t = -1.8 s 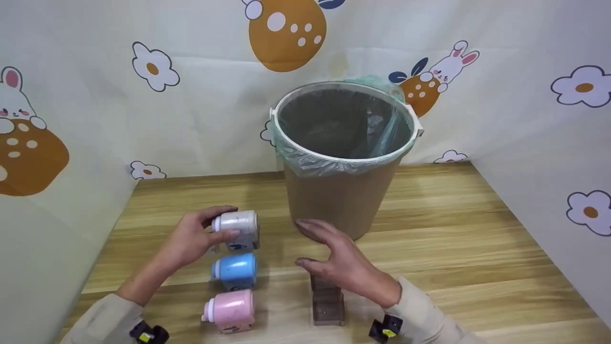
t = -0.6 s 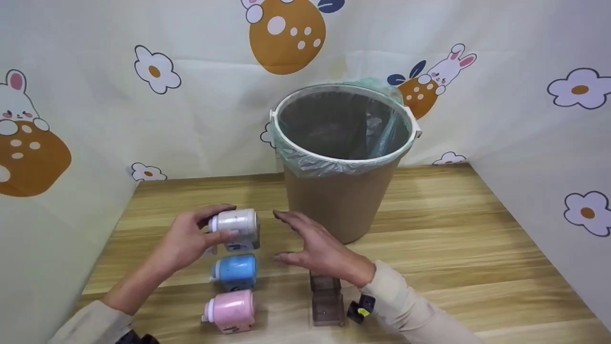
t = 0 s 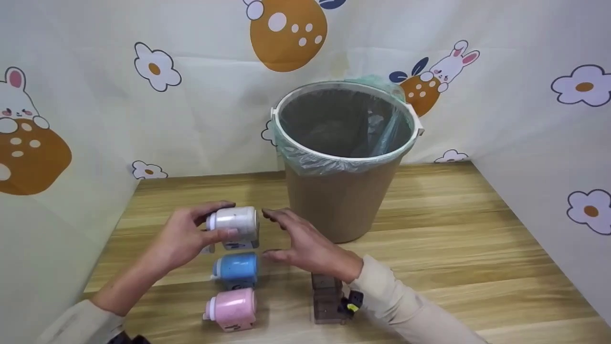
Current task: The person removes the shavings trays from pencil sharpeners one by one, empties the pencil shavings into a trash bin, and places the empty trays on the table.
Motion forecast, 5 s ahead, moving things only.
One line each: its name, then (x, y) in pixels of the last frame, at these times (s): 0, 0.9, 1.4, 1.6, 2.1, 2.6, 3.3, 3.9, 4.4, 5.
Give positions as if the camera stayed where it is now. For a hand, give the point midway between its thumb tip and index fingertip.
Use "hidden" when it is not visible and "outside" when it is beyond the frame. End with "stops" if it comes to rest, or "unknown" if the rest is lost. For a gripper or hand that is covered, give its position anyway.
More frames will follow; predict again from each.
white pencil sharpener: (235, 226) (237, 226) (242, 229) (243, 232) (249, 234) (252, 236) (255, 234) (243, 230) stops
left hand: (231, 220) (233, 222) (240, 232) (241, 233) (247, 236) (249, 237) (251, 235) (240, 234) stops
right hand: (259, 235) (250, 236) (254, 239) (257, 241) (263, 244) (265, 246) (269, 243) (285, 237) (294, 237) (300, 237)

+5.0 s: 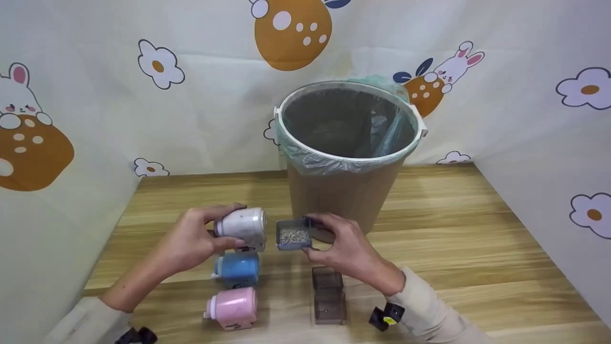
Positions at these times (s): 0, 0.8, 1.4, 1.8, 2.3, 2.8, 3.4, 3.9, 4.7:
white pencil sharpener: (243, 227) (238, 228) (238, 227) (238, 227) (236, 229) (236, 231) (237, 233) stops
translucent blue shavings tray: (293, 234) (295, 230) (299, 219) (303, 210) (303, 201) (308, 190) (326, 152) (350, 118) (379, 109)
left hand: (239, 229) (236, 229) (234, 227) (235, 227) (235, 229) (235, 232) (236, 235) (234, 237) (234, 241)
right hand: (302, 237) (302, 232) (309, 222) (311, 213) (314, 203) (321, 193) (339, 157) (360, 125) (389, 113)

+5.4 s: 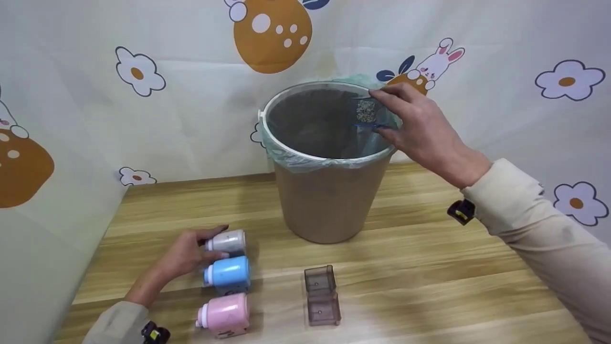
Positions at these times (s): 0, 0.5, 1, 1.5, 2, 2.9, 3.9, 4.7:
translucent blue shavings tray: (368, 112) (364, 114) (366, 108) (368, 111) (372, 115) (366, 131) (356, 153) (349, 181)
right hand: (370, 116) (363, 120) (361, 119) (360, 124) (368, 122) (372, 133) (363, 160) (358, 188)

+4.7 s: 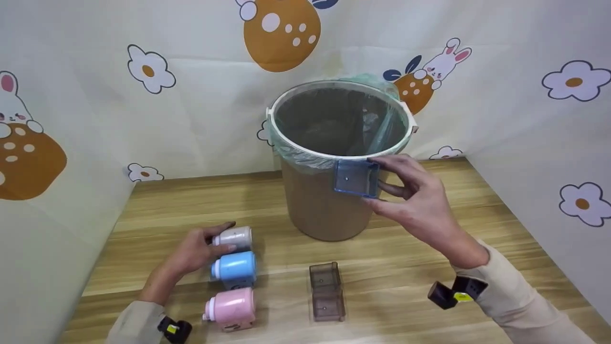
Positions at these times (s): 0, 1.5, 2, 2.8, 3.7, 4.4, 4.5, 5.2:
translucent blue shavings tray: (356, 178) (326, 230) (325, 239) (325, 243) (325, 247) (323, 251) stops
right hand: (365, 185) (332, 234) (330, 242) (330, 247) (329, 249) stops

